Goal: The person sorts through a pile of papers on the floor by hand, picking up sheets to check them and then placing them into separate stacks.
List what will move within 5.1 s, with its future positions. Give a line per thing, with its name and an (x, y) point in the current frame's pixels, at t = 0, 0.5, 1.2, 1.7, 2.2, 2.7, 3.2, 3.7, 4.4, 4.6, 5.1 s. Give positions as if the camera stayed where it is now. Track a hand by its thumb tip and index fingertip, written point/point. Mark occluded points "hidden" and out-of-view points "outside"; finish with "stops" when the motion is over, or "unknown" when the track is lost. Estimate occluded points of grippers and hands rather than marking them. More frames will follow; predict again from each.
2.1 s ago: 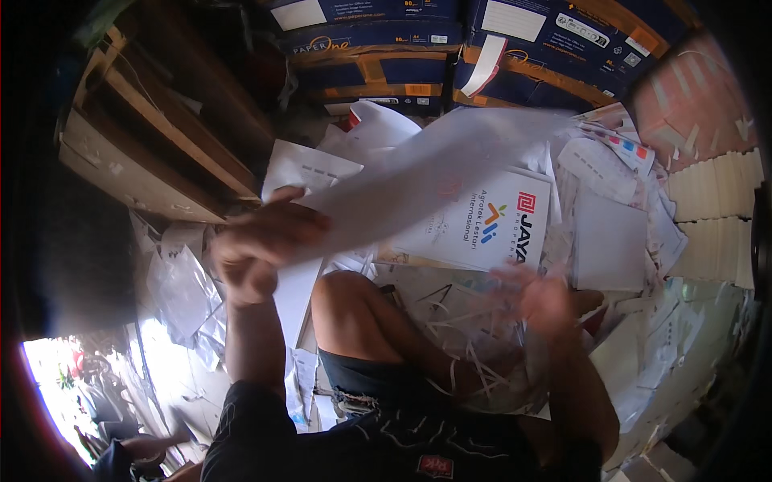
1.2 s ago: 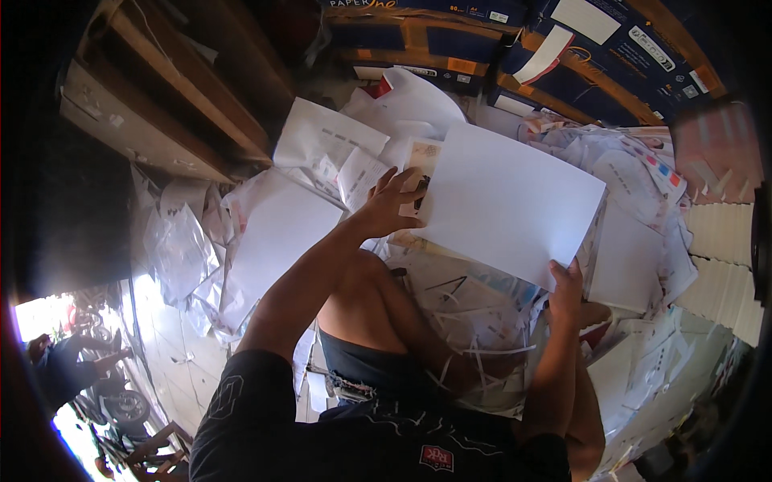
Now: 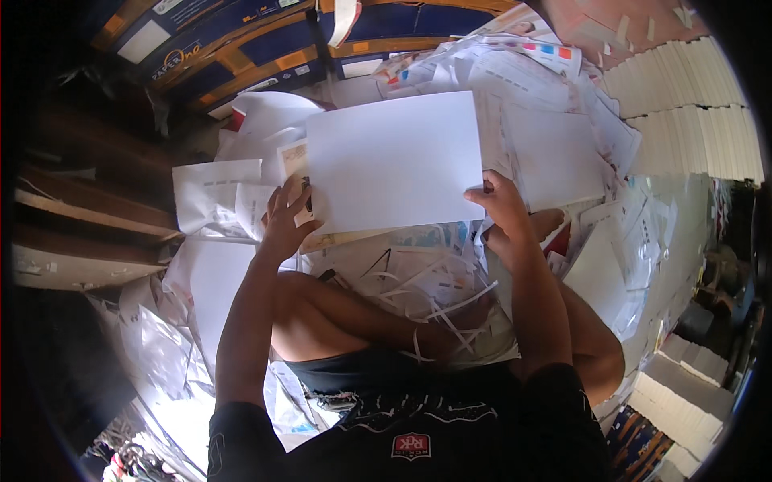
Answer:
blank white sheet: (394, 163) (384, 164) (667, 266) (598, 283) stops
blank white sheet: (552, 159) (552, 159) (552, 159) (552, 159) (583, 161) (414, 272) (343, 358) (365, 352) (393, 202) (352, 177) (356, 167)
left hand: (320, 222)/(309, 185) (314, 225)/(306, 188) (290, 191)/(281, 166) (266, 172)/(263, 149) (262, 206)/(259, 186) (344, 245)/(342, 222) (344, 312)/(339, 252) (348, 309)/(356, 272) (274, 278)/(283, 279) (270, 241)/(277, 233) (293, 207)/(292, 192)
right hand: (468, 190)/(475, 180) (446, 194)/(460, 152) (648, 327)/(653, 302) (589, 204)/(587, 229) (598, 187)/(602, 185) (491, 187)/(496, 145) (346, 264)/(353, 242) (378, 257)/(373, 246) (527, 192)/(501, 175) (478, 171)/(465, 158) (444, 191)/(444, 168)

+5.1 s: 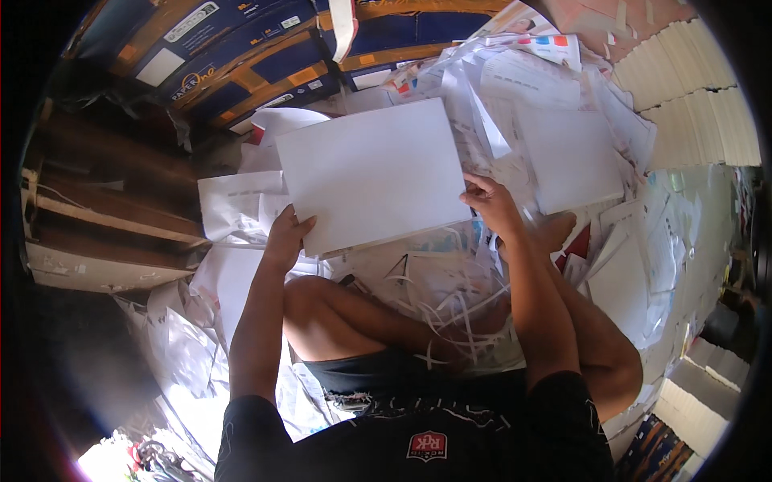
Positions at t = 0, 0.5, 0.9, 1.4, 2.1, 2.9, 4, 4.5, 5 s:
blank white sheet: (374, 175) (375, 180) (379, 182) (376, 183) (383, 209) hidden hidden hidden hidden
blank white sheet: (238, 287) (238, 287) (238, 287) (238, 287) (238, 287) (247, 342) (379, 328) (380, 327) (321, 160)
left hand: (315, 214)/(314, 200) (315, 218)/(314, 205) (321, 221)/(320, 208) (329, 224)/(320, 207) (284, 266)/(248, 253) (165, 265)/(191, 228) (353, 307)/(351, 264) (351, 310)/(351, 268) (213, 266)/(203, 265)
right hand: (462, 196)/(461, 173) (462, 197)/(459, 173) (465, 199)/(463, 175) (468, 198)/(466, 175) (427, 244)/(413, 223) (306, 255)/(285, 182) (353, 264)/(352, 246) (368, 261)/(354, 249) (508, 241)/(477, 241)

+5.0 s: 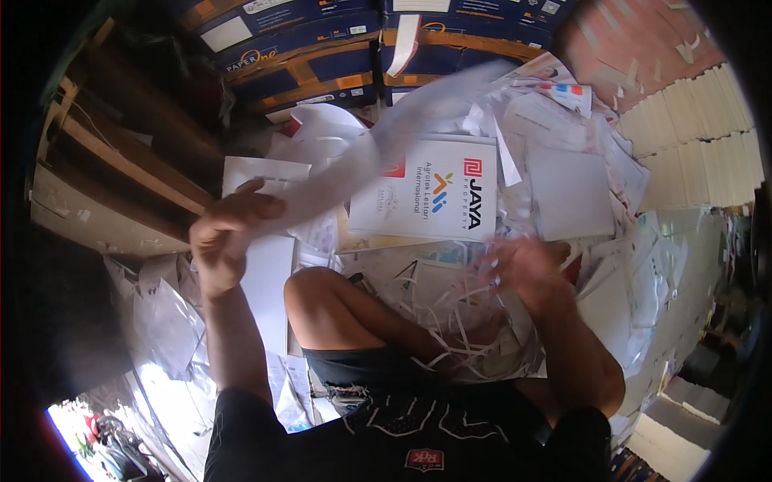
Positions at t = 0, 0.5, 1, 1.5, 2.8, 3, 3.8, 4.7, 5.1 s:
blank white sheet: (368, 157) (447, 171) (435, 179) (440, 183) (428, 188) (429, 184) (638, 290) (613, 315) (613, 315)
blank white sheet: (571, 194) (571, 194) (571, 194) (571, 194) (571, 194) (571, 194) (571, 194) (569, 200) (623, 166)
left hand: (261, 224)/(256, 218) (361, 195)/(359, 176) (363, 221)/(358, 190) (366, 224)/(362, 189) unknown
right hand: (519, 256)/(490, 255) (512, 225)/(512, 211) (496, 231)/(495, 218) (500, 228)/(501, 218) (495, 230)/(498, 225) (493, 230)/(500, 219) (639, 354)/(647, 336) (573, 225)/(571, 240) (603, 201)/(613, 195)

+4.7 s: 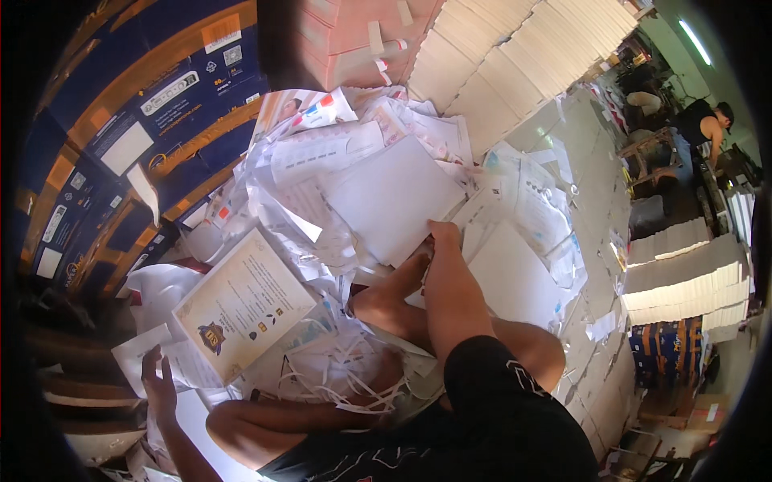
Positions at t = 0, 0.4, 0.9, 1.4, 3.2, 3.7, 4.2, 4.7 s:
blank white sheet: (396, 200) (388, 157) (261, 443) (256, 453) (224, 303) (234, 299) (236, 301) (238, 304)
left hand: (164, 357)/(159, 346) (170, 358)/(162, 343) (243, 404)/(246, 381) (252, 410)/(238, 381) (193, 350)/(182, 334) (203, 337)/(194, 324) (205, 339)/(196, 325) (214, 341)/(197, 326)
right hand: (420, 214)/(428, 227) (403, 196)/(412, 181) (250, 373)/(238, 348) (231, 388)/(227, 374) (317, 279)/(312, 271) (319, 286)/(315, 273) stops

